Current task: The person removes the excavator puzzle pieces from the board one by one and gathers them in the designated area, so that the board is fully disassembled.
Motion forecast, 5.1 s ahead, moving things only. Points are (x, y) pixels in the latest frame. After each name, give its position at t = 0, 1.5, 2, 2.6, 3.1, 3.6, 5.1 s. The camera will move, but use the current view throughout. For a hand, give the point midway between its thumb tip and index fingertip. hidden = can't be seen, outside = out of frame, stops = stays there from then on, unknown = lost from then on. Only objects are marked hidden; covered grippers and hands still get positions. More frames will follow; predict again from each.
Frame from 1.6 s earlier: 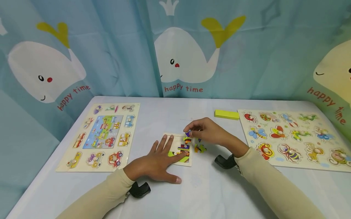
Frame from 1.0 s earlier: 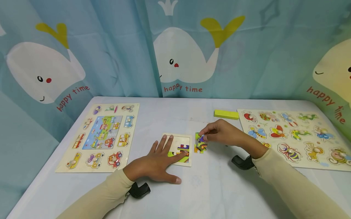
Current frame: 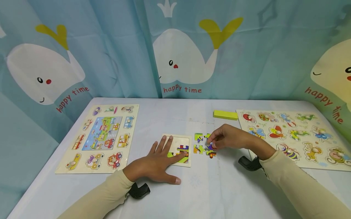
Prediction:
purple and red striped edge puzzle piece: (184, 148) (184, 148) (184, 148) (184, 148) (183, 149) (184, 149) (208, 144)
right hand: (217, 146) (196, 139) (193, 142) (192, 145) (190, 146) (189, 145) (215, 141)

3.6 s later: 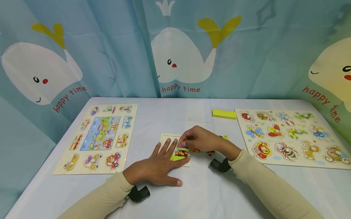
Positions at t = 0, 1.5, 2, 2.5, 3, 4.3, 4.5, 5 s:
purple and red striped edge puzzle piece: (183, 148) (207, 144) (221, 148) stops
right hand: (188, 145) (214, 141) (227, 145) (228, 148) (228, 143) (186, 142) (179, 145) (174, 148)

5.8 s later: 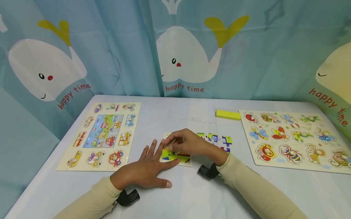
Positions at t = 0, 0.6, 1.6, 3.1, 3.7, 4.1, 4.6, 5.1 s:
green corner puzzle piece with blue triangle: (166, 155) (167, 153) (185, 150) (200, 163) stops
right hand: (174, 147) (175, 147) (192, 145) (208, 155) (198, 148) (191, 146) (184, 147) (183, 149)

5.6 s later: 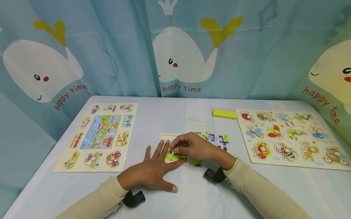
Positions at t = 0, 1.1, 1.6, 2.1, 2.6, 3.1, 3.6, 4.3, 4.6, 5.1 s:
green edge puzzle piece with tabs: (172, 156) (172, 157) (175, 153) (188, 151) (200, 154) (210, 159) (211, 164) stops
right hand: (180, 150) (179, 154) (182, 149) (197, 147) (207, 149) (218, 156) (219, 159) (205, 149) (199, 146) (190, 147)

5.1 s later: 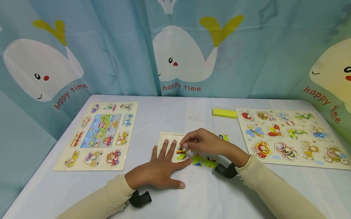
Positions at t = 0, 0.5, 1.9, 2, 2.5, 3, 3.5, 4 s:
green corner puzzle piece with red track: (181, 155) (182, 154) (183, 152) (185, 150) (201, 148) (212, 153) (222, 161) hidden
right hand: (190, 146) (188, 149) (189, 149) (191, 146) (207, 145) (218, 149) (227, 157) unknown

